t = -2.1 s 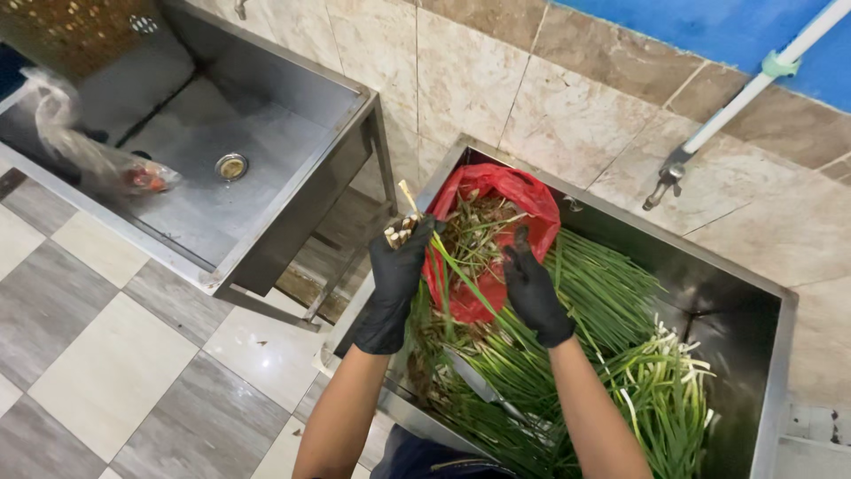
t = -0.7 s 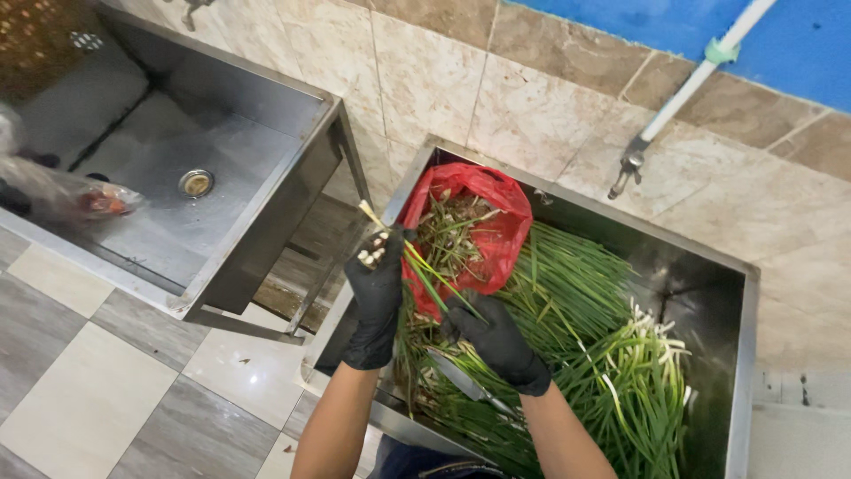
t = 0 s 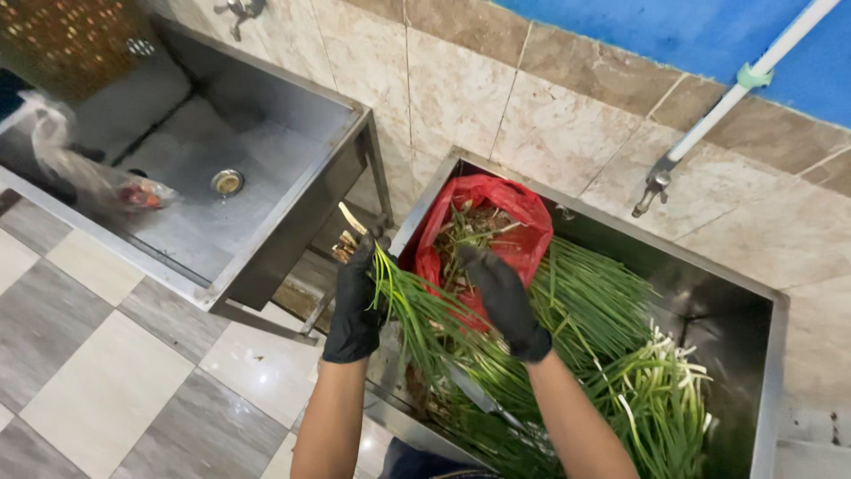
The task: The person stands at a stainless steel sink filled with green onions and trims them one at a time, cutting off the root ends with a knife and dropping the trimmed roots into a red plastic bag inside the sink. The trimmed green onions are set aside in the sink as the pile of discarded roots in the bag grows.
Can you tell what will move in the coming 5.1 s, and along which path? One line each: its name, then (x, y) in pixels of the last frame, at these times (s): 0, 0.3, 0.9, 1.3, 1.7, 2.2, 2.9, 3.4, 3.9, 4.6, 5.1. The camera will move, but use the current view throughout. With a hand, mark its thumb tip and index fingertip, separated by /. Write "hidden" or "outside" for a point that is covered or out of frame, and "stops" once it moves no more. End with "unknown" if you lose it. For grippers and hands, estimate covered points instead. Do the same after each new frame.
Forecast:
bunch of green onions: (388, 290) (404, 289) (405, 291) (413, 293) (421, 308) (432, 314) (450, 328) (441, 333) (448, 325) (436, 331) (440, 328)
pair of peeled green onions: (383, 259) (401, 262) (406, 268) (416, 271) (435, 283) (444, 286) (469, 297) (466, 294) (479, 292) (451, 292) (466, 296)
left hand: (370, 239)/(383, 241) (387, 239)/(395, 234) (394, 242)/(403, 237) (408, 251)/(420, 251) (428, 263)/(439, 266) (445, 270)/(460, 278) (468, 287)/(480, 299) (464, 295)/(465, 301) (479, 302)/(484, 291) (449, 289)/(451, 297) (462, 279)/(463, 288)
right hand: (473, 272)/(466, 256) (434, 310)/(438, 288) (443, 299)/(432, 304) (444, 317)/(436, 319) (484, 277)/(484, 277) (531, 185)/(516, 198) (497, 268)/(486, 270) (477, 288)/(477, 277) (501, 280)/(500, 280) (519, 238)/(519, 226) (496, 268)/(484, 266)

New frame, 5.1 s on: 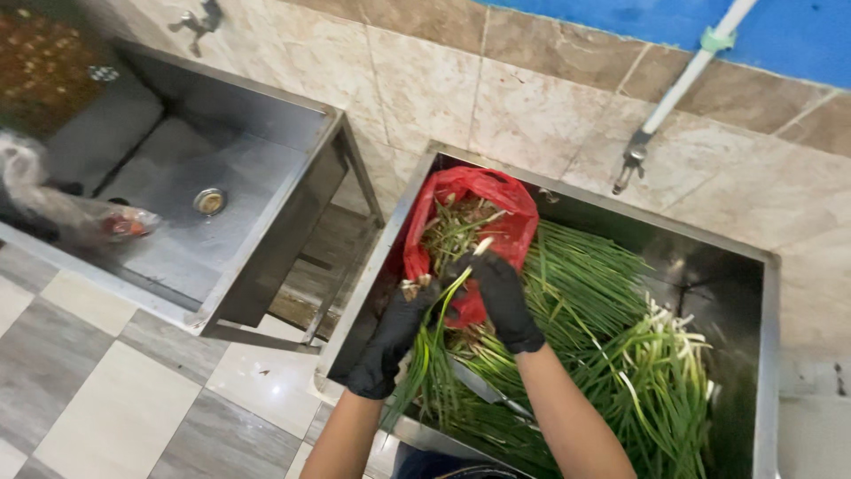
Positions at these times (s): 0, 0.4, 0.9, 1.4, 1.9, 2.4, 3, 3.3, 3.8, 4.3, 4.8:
bunch of green onions: (423, 333) (407, 322) (492, 290) (470, 282) (418, 275) (478, 280) (440, 290) (443, 287) (440, 288) (424, 293) (414, 278)
pair of peeled green onions: (447, 295) (645, 378) hidden hidden hidden hidden hidden hidden hidden hidden hidden
green onion with long leaves: hidden hidden hidden hidden (540, 238) (503, 259) (457, 264) (464, 259) (464, 264) (441, 259) (438, 249)
left hand: (441, 279)/(443, 288) (401, 275)/(418, 273) (499, 245)/(519, 242) (479, 250)/(488, 244) (415, 232)/(426, 233) (510, 243)/(503, 224) (460, 254)/(464, 256) (460, 252)/(469, 255) (463, 259)/(467, 256) (431, 252)/(434, 256) (422, 231)/(427, 236)
right hand: (475, 263)/(462, 262) (684, 339)/(694, 334) (476, 310)/(478, 285) (490, 273)/(493, 257) (556, 221)/(543, 222) (523, 232)/(517, 231) (530, 174)/(524, 177) (477, 236)/(465, 223) (498, 219)/(490, 222) (487, 202)/(488, 187) (511, 270)/(483, 289)

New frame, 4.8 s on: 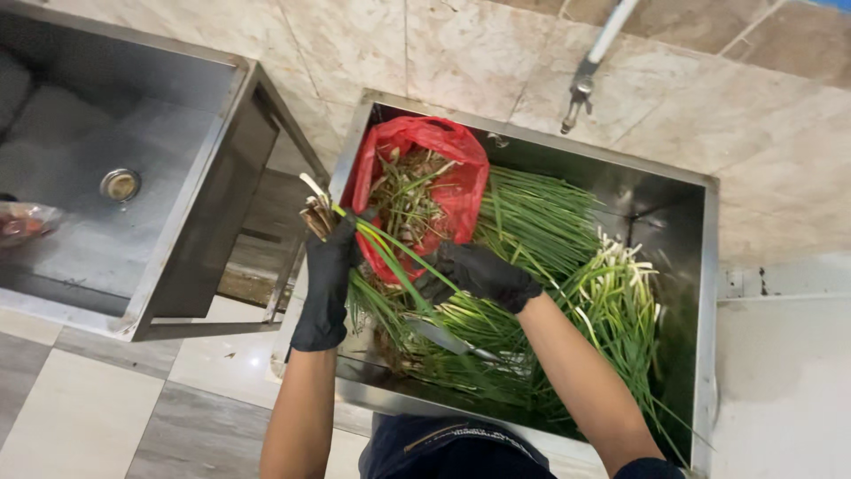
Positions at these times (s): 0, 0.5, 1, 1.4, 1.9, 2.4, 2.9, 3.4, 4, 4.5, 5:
bunch of green onions: (348, 266) (351, 278) (362, 286) (362, 281) (428, 266) (433, 269) (396, 280) (404, 292) (400, 305) (437, 271) (412, 267)
green onion with long leaves: (370, 233) (363, 237) (380, 240) (546, 263) hidden hidden hidden hidden hidden hidden hidden
thin green onion: hidden hidden hidden hidden hidden hidden (489, 213) (432, 252) (436, 250) hidden hidden
left hand: (350, 216)/(356, 220) (342, 218)/(347, 217) (374, 235)/(375, 229) (360, 234)/(368, 221) (424, 230)/(445, 222) (438, 238)/(451, 218) (426, 239)/(432, 228) (429, 254)/(424, 242) (419, 259)/(424, 259) (432, 243)/(458, 228) (409, 241)/(424, 231)
right hand: (446, 246)/(421, 267) (444, 279)/(443, 273) (419, 217)/(406, 201) (540, 263)/(534, 261) (476, 279)/(466, 266) (452, 243)/(447, 241) (496, 216)/(488, 214) (480, 194)/(469, 194) (450, 237)/(437, 238) (507, 282)/(499, 272) (480, 240)/(473, 236)

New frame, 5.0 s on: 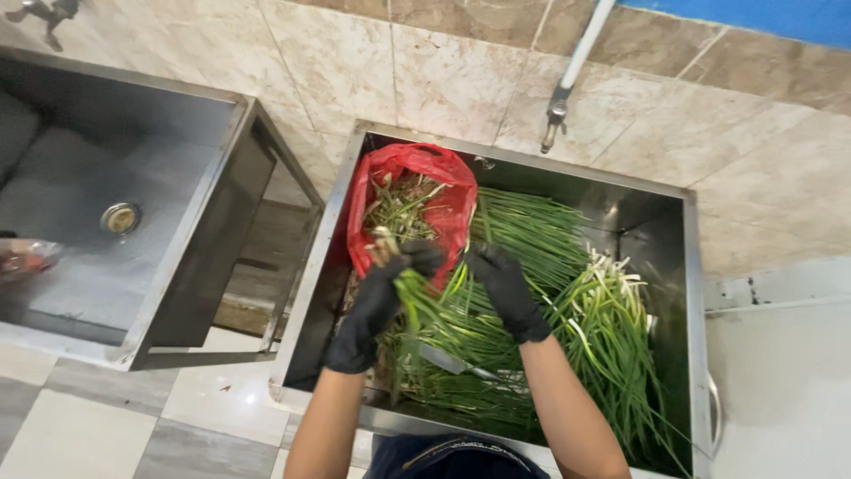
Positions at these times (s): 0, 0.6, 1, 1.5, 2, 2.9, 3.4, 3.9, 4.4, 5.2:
bunch of green onions: (406, 286) (409, 293) (398, 295) (382, 292) (379, 288) (372, 310) (368, 298) (372, 305) (353, 313) (363, 293)
slender green onion: (465, 266) (438, 258) (423, 259) (398, 262) (399, 255) (388, 272) (377, 264) (386, 271) (363, 275) (368, 242)
left hand: (402, 261)/(417, 252) (435, 250)/(430, 244) (422, 257)/(419, 249) (383, 247)/(384, 244) (386, 242)/(388, 242) (380, 266)/(383, 260) (366, 261)/(369, 253) (384, 268)/(389, 268) (350, 268)/(360, 269) (364, 238)/(365, 239)
right hand: (469, 258)/(463, 255) (448, 248)/(447, 221) (436, 235)/(433, 237) (420, 216)/(409, 223) (429, 248)/(410, 256) (463, 129)/(451, 137) (391, 262)/(380, 251) (408, 244)/(409, 257) (406, 169)/(405, 179) (439, 294)/(440, 302)

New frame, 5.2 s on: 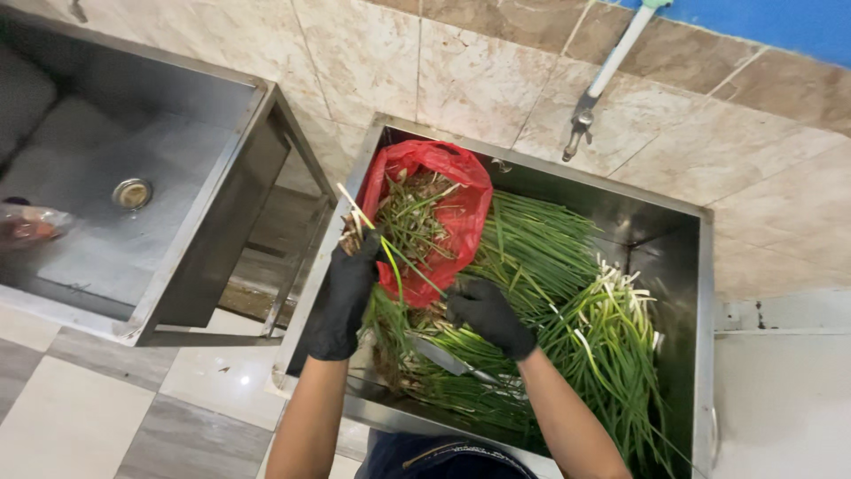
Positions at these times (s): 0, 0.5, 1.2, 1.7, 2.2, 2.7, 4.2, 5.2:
bunch of green onions: (375, 293) (374, 304) (443, 326) (360, 281) (406, 284) (393, 286) (415, 289) (386, 281)
slender green onion: (383, 242) (389, 258) (456, 304) (485, 253) (437, 241) (440, 251) (474, 255) hidden
left hand: (380, 238)/(381, 239) (387, 262)/(388, 264) (464, 290)/(468, 294) (406, 260)/(416, 249) (433, 234)/(432, 233) (437, 258)/(438, 255) (457, 260)/(465, 245) (409, 238)/(411, 241)
right hand: (450, 299)/(450, 307) (427, 230)/(425, 219) (501, 296)/(500, 279) (488, 227)/(478, 230) (479, 238)/(458, 239) (442, 244)/(436, 236) (469, 204)/(464, 204) (471, 274)/(467, 283)

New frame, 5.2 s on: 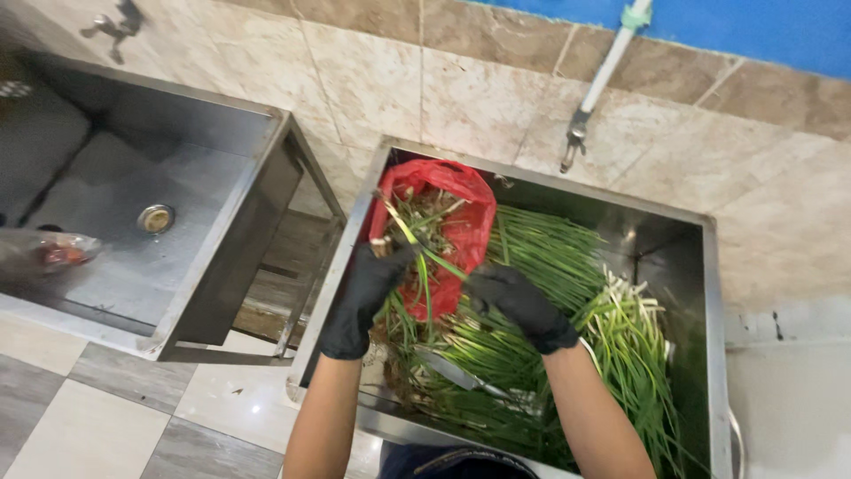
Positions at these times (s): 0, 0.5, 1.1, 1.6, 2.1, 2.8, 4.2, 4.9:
bunch of green onions: (392, 293) (383, 323) (383, 326) (419, 340) (419, 345) (431, 342) (427, 292) (416, 294)
slender green onion: hidden hidden hidden (511, 231) (570, 236) (622, 341) hidden hidden
white-stemmed green onion: (418, 247) (412, 283) (404, 284) (513, 231) (573, 236) (629, 343) hidden hidden
left hand: (413, 252)/(416, 255) (407, 296)/(411, 300) (403, 292)/(409, 291) (443, 306)/(451, 307) (451, 325)/(456, 324) (452, 298)/(442, 306) (434, 270)/(443, 272) (448, 267)/(448, 264)
right hand: (473, 285)/(470, 294) (487, 142)/(481, 153) (422, 218)/(416, 219) (511, 194)/(500, 197) (582, 191)/(564, 189) (638, 340)/(628, 332) (451, 259)/(456, 254) (454, 235)/(450, 237)

